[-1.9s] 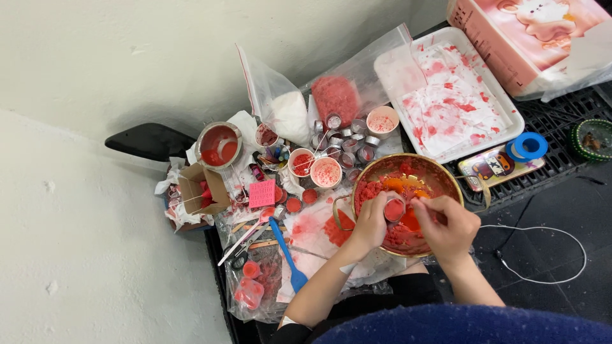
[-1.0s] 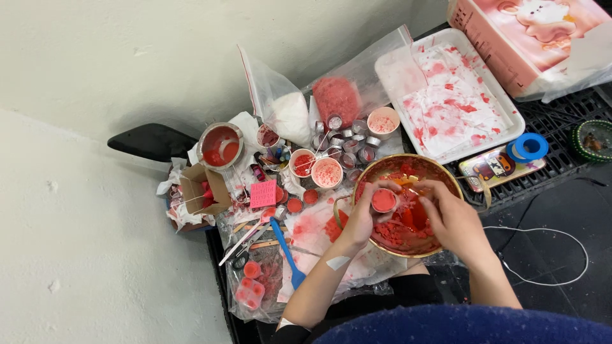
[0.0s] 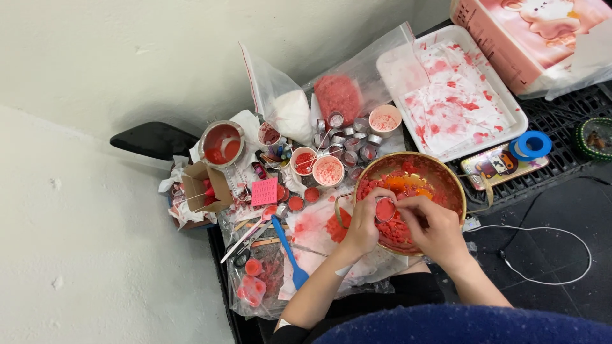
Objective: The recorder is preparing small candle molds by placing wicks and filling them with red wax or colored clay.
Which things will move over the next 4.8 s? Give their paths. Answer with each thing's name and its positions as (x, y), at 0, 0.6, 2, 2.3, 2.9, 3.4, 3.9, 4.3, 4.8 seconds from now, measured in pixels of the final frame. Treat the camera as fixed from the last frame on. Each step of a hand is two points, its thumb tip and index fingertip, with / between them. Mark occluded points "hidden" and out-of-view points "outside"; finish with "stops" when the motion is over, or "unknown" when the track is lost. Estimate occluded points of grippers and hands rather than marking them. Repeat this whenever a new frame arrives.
small metal tealight tin of red wax: (384, 209) (385, 213) (385, 212) (385, 215) (386, 217) (390, 214) (397, 216) (394, 213) (392, 213)
short metal scraping tool: (399, 205) (399, 208) (417, 183) (419, 196) (426, 182) (421, 191) (409, 209) (403, 208) (402, 207)
left hand: (369, 197)/(392, 200) (372, 198)/(397, 204) (370, 196)/(397, 207) (392, 211)/(402, 211) (399, 211)/(404, 212) (384, 210)/(398, 203) (391, 208)/(405, 206) (399, 211)/(403, 204) (398, 210)/(398, 201)
right hand: (403, 211)/(401, 201) (404, 212)/(403, 203) (428, 189)/(425, 177) (419, 197)/(431, 194) (431, 190)/(429, 174) (429, 199)/(427, 188) (414, 213)/(412, 204) stops

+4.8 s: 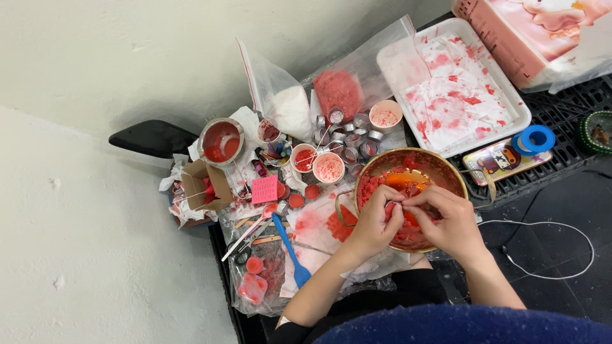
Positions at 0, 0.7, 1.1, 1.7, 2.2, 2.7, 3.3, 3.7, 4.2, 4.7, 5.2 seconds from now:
short metal scraping tool: (403, 204) (399, 199) (402, 197) (403, 201) (398, 201) (405, 200) (418, 190) (416, 189) (403, 195) stops
right hand: (411, 208)/(410, 200) (408, 201)/(406, 199) (410, 200)/(409, 199) (411, 205)/(411, 197) (407, 202)/(405, 198) (414, 201)/(416, 196) (422, 193)/(427, 188) (422, 193)/(421, 185) (411, 203)/(410, 196) stops

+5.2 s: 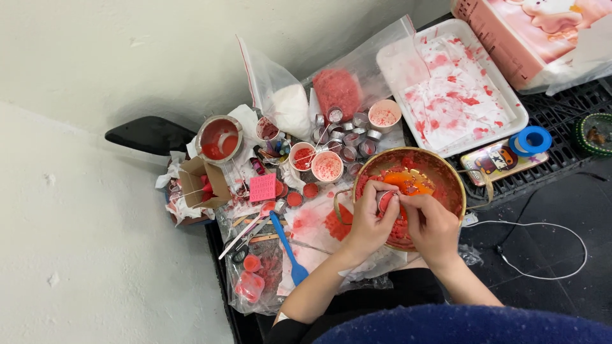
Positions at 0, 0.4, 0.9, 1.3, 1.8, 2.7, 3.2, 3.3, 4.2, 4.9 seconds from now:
short metal scraping tool: (399, 195) (405, 195) (402, 199) (404, 201) (405, 201) (402, 199) (404, 198) (407, 196) (411, 193) (400, 192)
right hand: (407, 200)/(405, 196) (412, 198)/(413, 196) (412, 204)/(409, 197) (412, 206)/(411, 201) (413, 208)/(412, 201) (409, 206)/(409, 199) (410, 201)/(413, 198) (414, 200)/(416, 195) (413, 204)/(416, 188) (405, 200)/(406, 192)

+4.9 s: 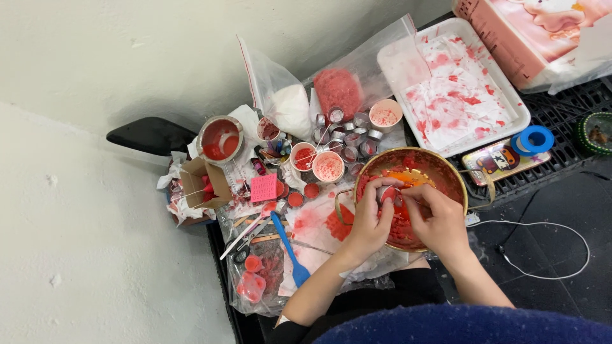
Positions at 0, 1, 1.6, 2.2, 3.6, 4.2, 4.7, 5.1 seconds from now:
short metal scraping tool: (401, 192) (403, 192) (414, 186) (399, 187) (397, 191) (397, 189) (401, 187) (408, 183)
right hand: (406, 199)/(407, 191) (404, 198)/(409, 186) (415, 191)/(420, 185) (406, 197)/(407, 188) (403, 197)/(405, 190) (404, 196)/(406, 189) (408, 190)/(408, 184) (428, 196)/(409, 180)

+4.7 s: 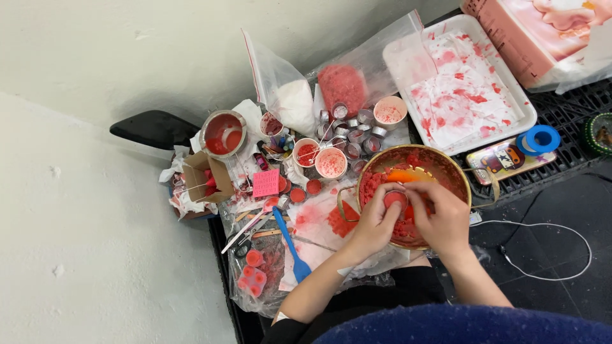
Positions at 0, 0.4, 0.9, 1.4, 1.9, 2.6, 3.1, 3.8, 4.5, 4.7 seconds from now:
small metal tealight tin of red wax: (395, 199) (387, 193) (378, 195) (299, 207) (267, 239) (312, 203) stops
small metal tealight tin of red wax: (283, 202) (283, 202) (283, 202) (283, 202) (283, 202) (283, 202) (283, 202) (288, 202) (279, 193) (315, 192)
short metal scraping tool: (403, 187) (410, 184) (420, 201) (404, 194) (381, 186) (410, 190) (295, 228) hidden hidden hidden
long thin metal tool: (314, 244) (314, 244) (314, 244) (314, 244) (314, 244) (314, 244) (314, 244) (314, 244) (311, 227) (355, 244)
left hand: (398, 203)/(401, 189) (382, 204)/(389, 172) (386, 201)/(386, 178) (316, 214)/(298, 183) (282, 238)/(265, 223) (319, 213)/(304, 192) (285, 215)/(275, 200) (299, 208)/(283, 196) (292, 199)/(275, 180) (326, 200)/(311, 178)
right hand: (410, 191)/(411, 184) (429, 197)/(411, 180) (418, 206)/(421, 200) (419, 205)/(406, 190) (400, 193)/(393, 175) (409, 183)/(415, 181) (312, 229)/(305, 219) (314, 225)/(318, 219) (320, 230)/(319, 221) (360, 216)/(355, 217)

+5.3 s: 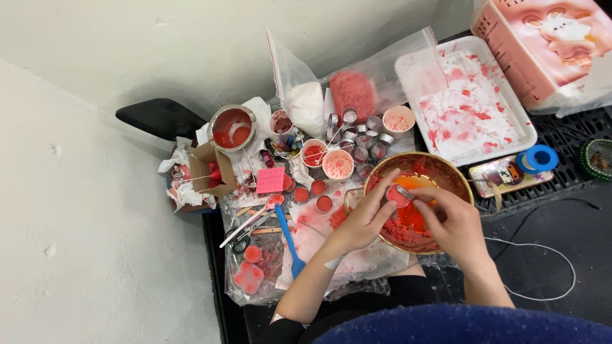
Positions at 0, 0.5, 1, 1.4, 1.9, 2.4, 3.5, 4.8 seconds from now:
small metal tealight tin of red wax: (398, 196) (398, 196) (409, 195) (407, 200) (407, 205) (406, 198) (414, 206) (401, 195)
long thin metal tool: (411, 196) (412, 193) (421, 192) (419, 196) (416, 199) (422, 196) (438, 195) (416, 193)
left hand: (396, 208)/(398, 173) (401, 208)/(403, 184) (411, 208)/(411, 183) (408, 211)/(416, 188) (407, 216)/(414, 193) (408, 209)/(415, 186) (413, 213)/(415, 195) (405, 198)/(404, 182)
right hand: (417, 206)/(416, 191) (420, 203)/(419, 194) (435, 202)/(428, 194) (433, 199)/(427, 194) (429, 202)/(422, 197) (438, 204)/(426, 196) (449, 203)/(445, 189) (420, 203)/(419, 199)

